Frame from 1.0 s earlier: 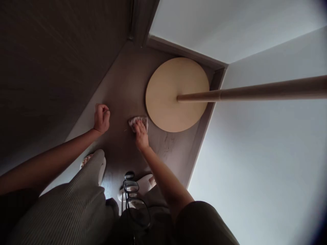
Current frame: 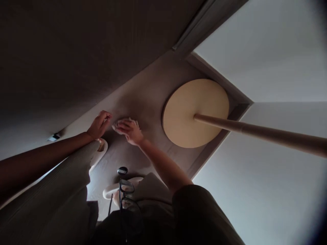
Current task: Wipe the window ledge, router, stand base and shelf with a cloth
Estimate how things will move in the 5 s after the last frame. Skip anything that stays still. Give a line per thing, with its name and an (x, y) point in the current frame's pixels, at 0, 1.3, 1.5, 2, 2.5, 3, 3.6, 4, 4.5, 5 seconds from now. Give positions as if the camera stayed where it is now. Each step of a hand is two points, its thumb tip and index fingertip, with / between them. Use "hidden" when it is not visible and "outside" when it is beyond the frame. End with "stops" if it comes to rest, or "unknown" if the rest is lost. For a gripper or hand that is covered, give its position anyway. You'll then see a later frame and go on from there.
grey striped cloth: (122, 126) (155, 146) (163, 141) (113, 148) (156, 155) (114, 150) (106, 142) (114, 140) (119, 109) (97, 159)
left hand: (109, 120)/(112, 119) (119, 129)/(124, 125) (120, 129)/(124, 125) (123, 132)/(126, 122) (119, 130)/(125, 122) (96, 144)/(104, 139) (90, 143)/(97, 140) (92, 145)/(95, 141) (99, 143)/(97, 138) (86, 160)/(83, 158)
right hand: (123, 131)/(116, 130) (156, 148)/(153, 141) (159, 145)/(160, 135) (118, 154)/(114, 145) (150, 158)/(155, 150) (115, 154)/(116, 145) (108, 147)/(104, 141) (119, 141)/(113, 134) (119, 119)/(117, 109) (105, 158)/(96, 156)

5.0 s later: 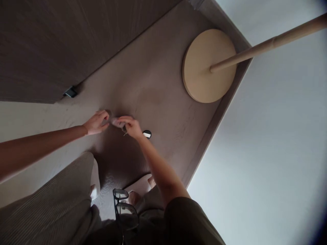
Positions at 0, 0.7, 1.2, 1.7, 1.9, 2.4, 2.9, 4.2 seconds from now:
grey striped cloth: (119, 124) (125, 123) (127, 126) (117, 128) (114, 121) (131, 122) (126, 121) (124, 138)
left hand: (108, 123)/(105, 120) (104, 121)/(103, 119) (108, 127)/(119, 122) (112, 127)/(123, 121) (99, 120)/(110, 111) (98, 123)/(107, 117) (102, 125)/(110, 121) (106, 135)/(113, 136)
right hand: (128, 122)/(118, 121) (131, 129)/(123, 120) (131, 140)/(125, 124) (113, 130)/(117, 121) (112, 122)/(114, 118) (132, 118)/(135, 117) (129, 122)/(125, 116) (121, 138)/(121, 137)

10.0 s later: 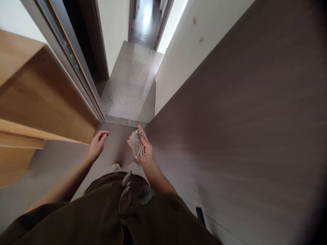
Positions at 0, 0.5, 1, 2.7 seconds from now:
grey striped cloth: (137, 144) (152, 143) (154, 145) (155, 150)
left hand: (106, 135)/(108, 134) (109, 135)/(109, 134) (102, 125)/(102, 124) (129, 123)/(128, 119)
right hand: (139, 136)/(139, 126) (155, 138)/(156, 132) (160, 141)/(162, 137) (164, 149)/(166, 143)

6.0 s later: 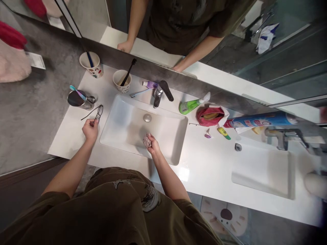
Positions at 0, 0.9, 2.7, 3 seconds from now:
grey striped cloth: (147, 141) (145, 131) (142, 133) (142, 130)
left hand: (97, 120)/(95, 122) (142, 127)/(144, 123) (145, 126)/(146, 131) unknown
right hand: (147, 135)/(149, 134) (148, 132)/(146, 126) (144, 128)/(143, 133) (148, 128)/(149, 124)

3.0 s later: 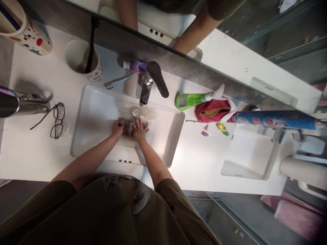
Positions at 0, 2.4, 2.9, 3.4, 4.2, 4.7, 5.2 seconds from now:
grey striped cloth: (130, 127) (131, 126) (127, 128) (130, 133) (128, 123) (124, 133) (130, 130)
right hand: (136, 124)/(137, 119) (143, 123)/(145, 121) (120, 129)/(120, 130) (135, 127)/(133, 130) (138, 125)/(139, 120) (117, 133)/(119, 137) (140, 131)/(139, 131)

